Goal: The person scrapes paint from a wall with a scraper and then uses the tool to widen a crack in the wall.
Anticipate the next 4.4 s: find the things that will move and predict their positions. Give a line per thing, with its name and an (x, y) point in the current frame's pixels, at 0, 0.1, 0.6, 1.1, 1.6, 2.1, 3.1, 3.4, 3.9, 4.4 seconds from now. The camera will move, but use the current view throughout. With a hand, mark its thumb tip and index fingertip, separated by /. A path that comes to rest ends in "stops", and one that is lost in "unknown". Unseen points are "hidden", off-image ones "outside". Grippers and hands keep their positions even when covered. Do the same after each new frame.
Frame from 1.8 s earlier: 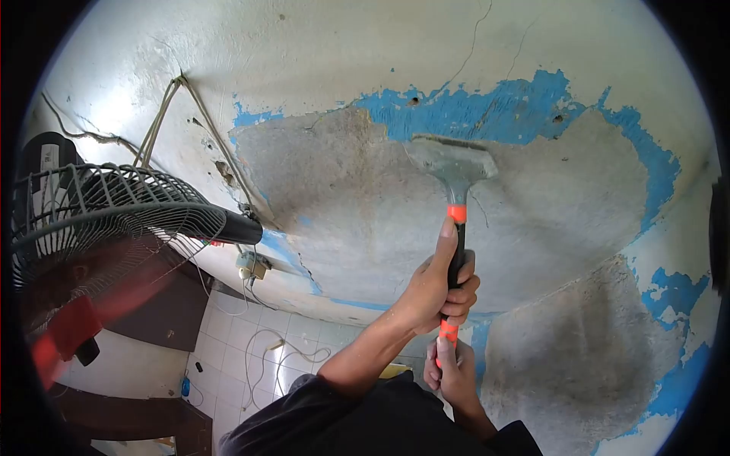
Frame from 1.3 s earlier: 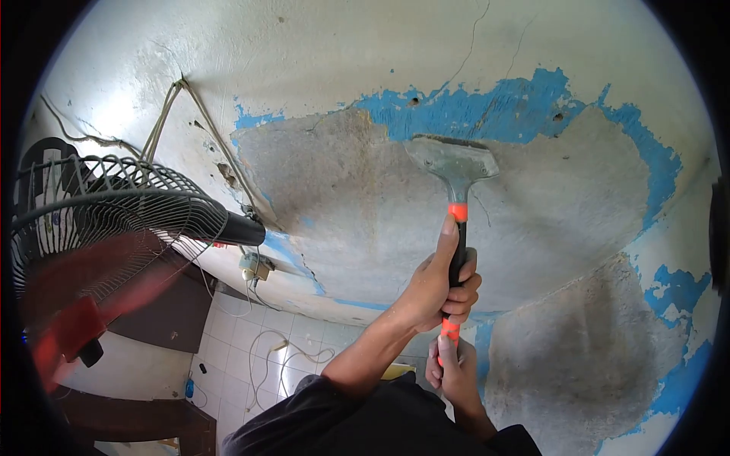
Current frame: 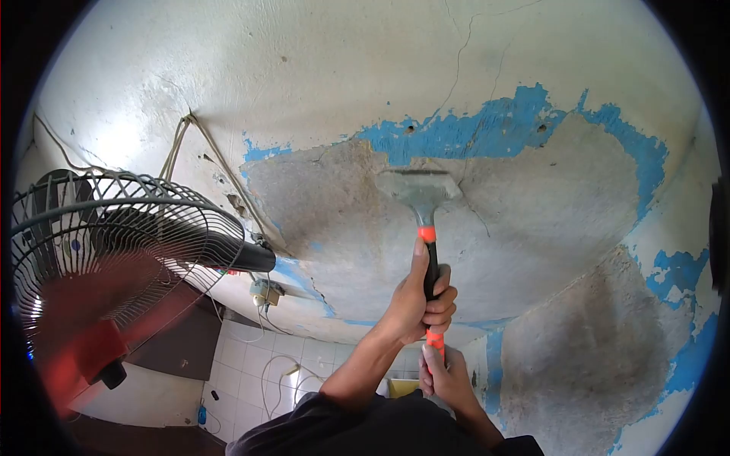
scraper with black and orange handle: (429, 243) (429, 241) (420, 240) (415, 239) (414, 244) (409, 252) (408, 233) (415, 242) (411, 246) (428, 251)
left hand: (415, 242)/(433, 292) (414, 238)/(433, 288) (404, 239)/(422, 291) (396, 241)/(416, 292) (398, 240)/(416, 291) (395, 245)/(413, 293) (396, 257)/(417, 291) (400, 263)/(422, 296) (400, 266)/(426, 294) (426, 290)/(417, 267)
right hand: (428, 344)/(425, 363) (427, 342)/(424, 363) (417, 343)/(416, 365) (414, 345)/(413, 367) (411, 342)/(411, 365) (409, 345)/(409, 368) (418, 349)/(410, 364) (401, 357)/(414, 366) (400, 358)/(405, 362) (421, 330)/(397, 318)

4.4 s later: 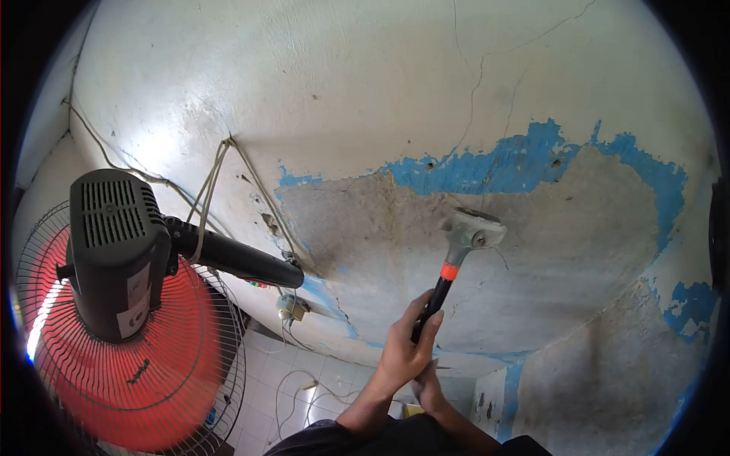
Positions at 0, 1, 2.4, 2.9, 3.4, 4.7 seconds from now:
scraper with black and orange handle: (446, 280) (411, 271) (405, 278) (412, 267) (405, 265) (401, 273)
left hand: (439, 318)/(432, 295) (383, 359)/(377, 334) (381, 364)/(378, 341) (378, 361)/(374, 337) (378, 360)/(373, 337) (373, 363)/(373, 342)
right hand: (433, 355)/(412, 342) (404, 277)/(393, 276) (400, 280)/(390, 282) (404, 276)/(391, 274) (397, 271)/(384, 276) (390, 287)/(380, 300)

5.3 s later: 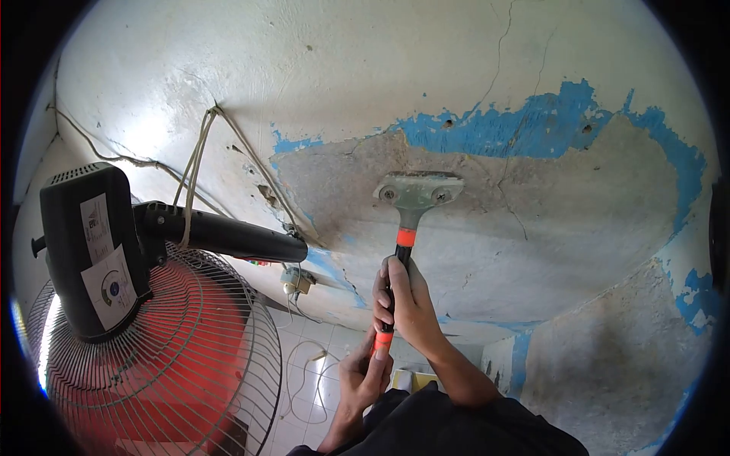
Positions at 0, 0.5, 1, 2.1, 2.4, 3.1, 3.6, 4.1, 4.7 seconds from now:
scraper with black and orange handle: (405, 246) (402, 229) (391, 234) (373, 239) (376, 231) (381, 236) (381, 222) (379, 230) (375, 220)
left hand: (382, 347)/(379, 321) (376, 336)/(373, 310) (374, 338)/(370, 311) (373, 341)/(370, 318) (375, 337)/(366, 311) (384, 335)/(375, 308) (386, 330)/(374, 302) stops
right hand: (393, 262)/(384, 278) (387, 251)/(378, 267) (378, 250)/(374, 274) (362, 255)/(363, 280) (364, 249)/(366, 275) (372, 249)/(373, 275) (372, 239)/(374, 265) (370, 246)/(370, 272) (365, 237)/(367, 265)

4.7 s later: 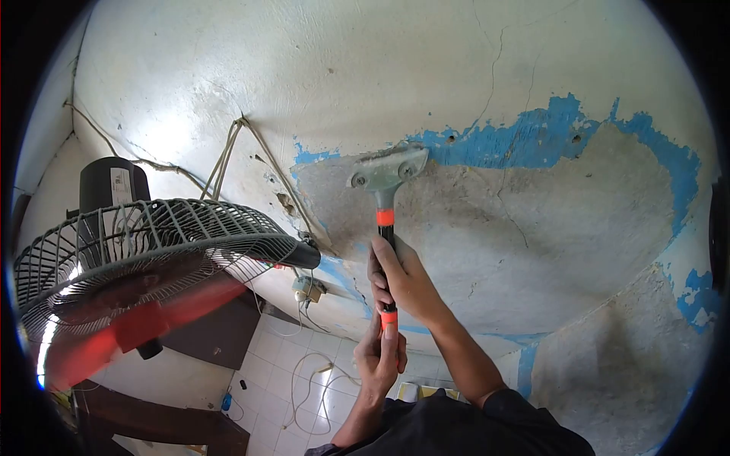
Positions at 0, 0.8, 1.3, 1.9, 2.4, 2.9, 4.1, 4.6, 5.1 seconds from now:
scraper with black and orange handle: (386, 226) (385, 230) (403, 206) (424, 247) (381, 239) (375, 223) (372, 223) (360, 230) (358, 222)
left hand: (390, 327)/(380, 303) (387, 322)/(379, 297) (393, 310)/(384, 283) (406, 337)/(398, 312) (375, 325)/(372, 302) (364, 319)/(362, 297) (358, 316)/(358, 292) (351, 320)/(351, 297) (344, 311)/(346, 290)
right hand: (377, 239)/(378, 266) (373, 243)/(375, 263) (392, 220)/(387, 244) (413, 257)/(405, 276) (371, 246)/(371, 268) (360, 233)/(361, 255) (354, 238)/(356, 258) (344, 242)/(348, 260) (341, 230)/(343, 254)

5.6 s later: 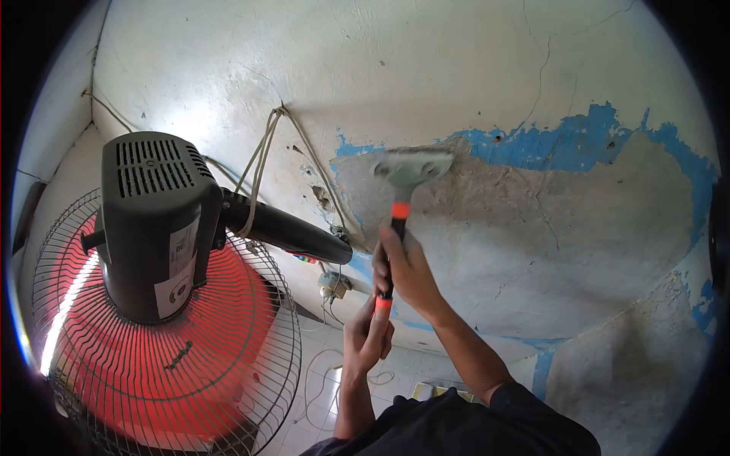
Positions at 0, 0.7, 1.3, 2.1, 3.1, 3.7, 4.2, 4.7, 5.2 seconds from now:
scraper with black and orange handle: (399, 219) (405, 217) (460, 273) (502, 246) (493, 244) (488, 250) (479, 247) stops
left hand: (382, 305)/(381, 284) (387, 303)/(386, 283) (434, 343)/(449, 357) (467, 337)/(479, 370) (458, 339)/(470, 370) (457, 344)/(468, 375) (452, 336)/(467, 361) (451, 335)/(466, 361) (455, 337)/(466, 367)
right hand: (384, 229)/(382, 254) (393, 225)/(391, 248) (464, 271)/(449, 291) (515, 241)/(494, 269) (501, 242)/(483, 272) (492, 250)/(475, 279) (487, 247)/(472, 277) stops

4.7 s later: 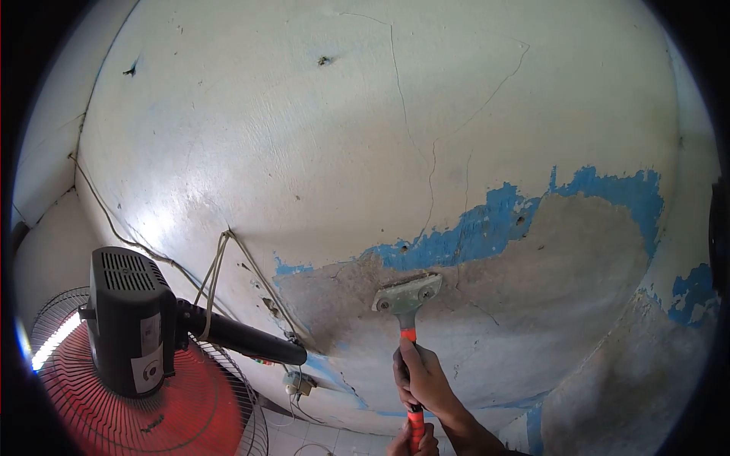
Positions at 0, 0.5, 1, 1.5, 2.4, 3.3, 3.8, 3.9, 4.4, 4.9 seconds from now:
scraper with black and orange handle: (408, 340) (408, 339) (408, 341) (408, 341) (406, 340) (401, 337) (397, 331) (398, 334) (396, 334) (394, 329)
left hand: (402, 418)/(420, 439) (403, 420)/(419, 444) (403, 421)/(418, 447) (403, 421)/(419, 446) (398, 419)/(418, 445) (394, 417)/(415, 445) (390, 415)/(410, 444) stops
right hand: (404, 342)/(402, 372) (404, 341)/(402, 371) (405, 344)/(400, 371) (405, 341)/(405, 372) (401, 339)/(398, 366) (394, 336)/(395, 366) (390, 332)/(392, 364) stops

